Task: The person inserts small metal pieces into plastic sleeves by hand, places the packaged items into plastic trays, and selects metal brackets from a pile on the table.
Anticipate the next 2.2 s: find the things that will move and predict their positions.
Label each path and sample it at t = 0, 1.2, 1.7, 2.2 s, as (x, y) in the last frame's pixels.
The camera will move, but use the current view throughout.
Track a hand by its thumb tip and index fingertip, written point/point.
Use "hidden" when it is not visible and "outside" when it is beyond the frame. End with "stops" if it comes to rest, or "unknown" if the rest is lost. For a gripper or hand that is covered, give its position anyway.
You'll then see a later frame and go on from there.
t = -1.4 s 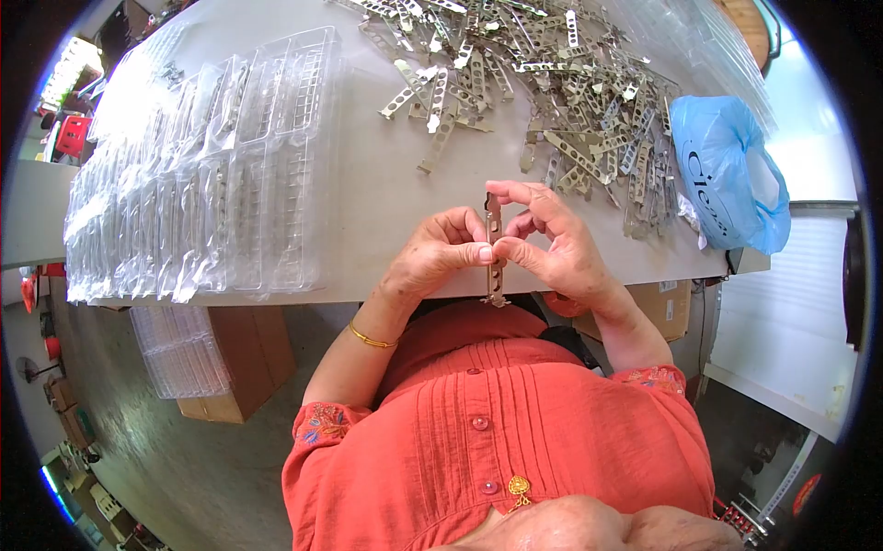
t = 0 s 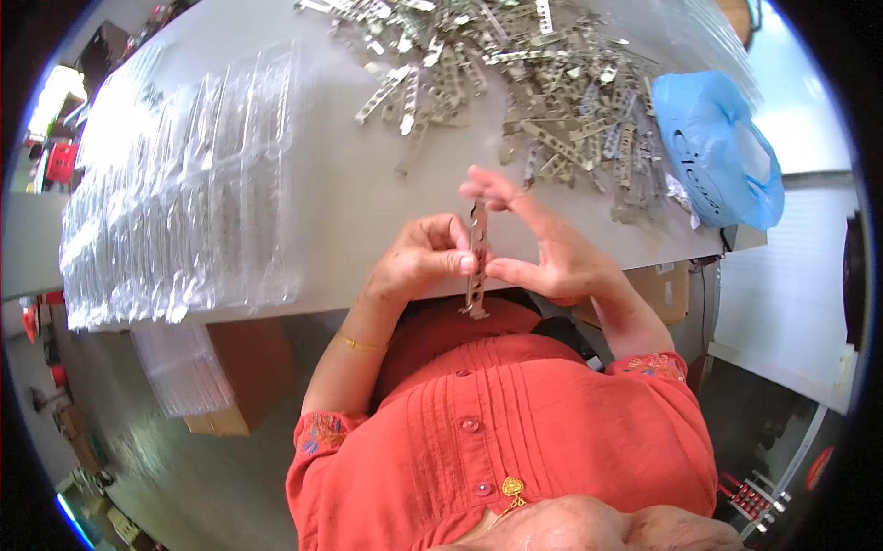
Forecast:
perforated metal bracket: (477, 259) (505, 220) stops
left hand: (470, 261)/(462, 254) (507, 229)/(510, 230) (507, 227)/(507, 228) (503, 228)/(503, 228)
right hand: (495, 273)/(481, 176) (771, 158)/(770, 155) (711, 122)/(708, 121) (724, 129)/(721, 123)

